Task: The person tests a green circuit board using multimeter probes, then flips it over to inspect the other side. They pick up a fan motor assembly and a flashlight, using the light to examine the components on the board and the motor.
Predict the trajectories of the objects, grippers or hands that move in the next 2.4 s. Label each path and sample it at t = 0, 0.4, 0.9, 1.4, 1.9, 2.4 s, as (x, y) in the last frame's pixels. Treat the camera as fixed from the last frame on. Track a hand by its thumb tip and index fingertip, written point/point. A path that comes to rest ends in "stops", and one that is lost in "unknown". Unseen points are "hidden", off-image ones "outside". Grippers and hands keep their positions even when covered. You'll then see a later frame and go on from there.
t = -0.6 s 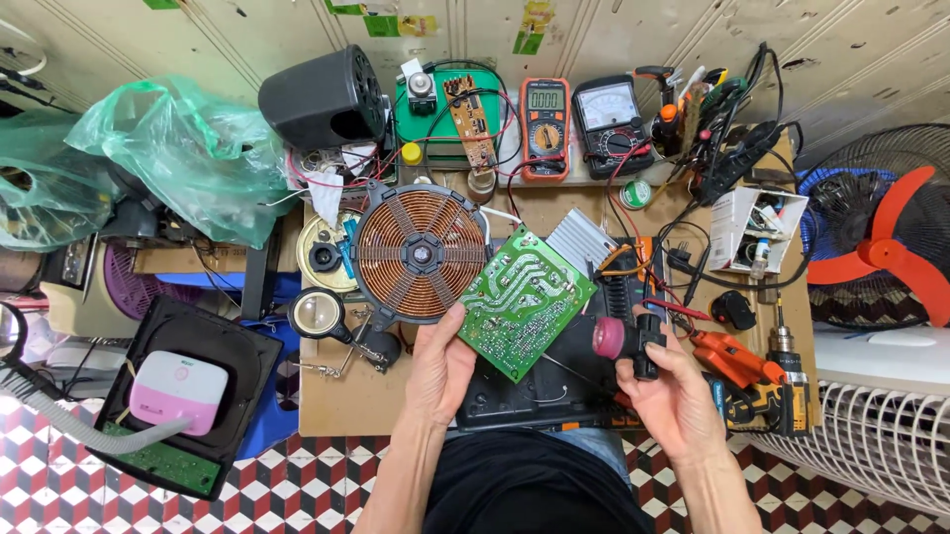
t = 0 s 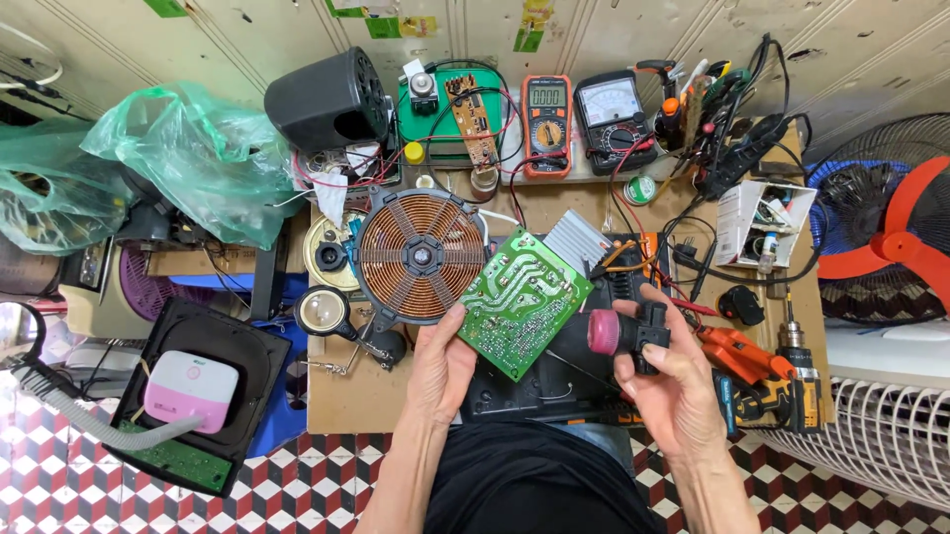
black flashlight with pink head: (628, 334) (635, 338) (642, 333) (635, 330) (654, 317) (613, 316)
right hand: (653, 352)/(645, 291) (659, 358)/(656, 294) (659, 350)/(659, 293) (654, 349)/(654, 293) (664, 345)/(696, 292) (622, 344)/(651, 289)

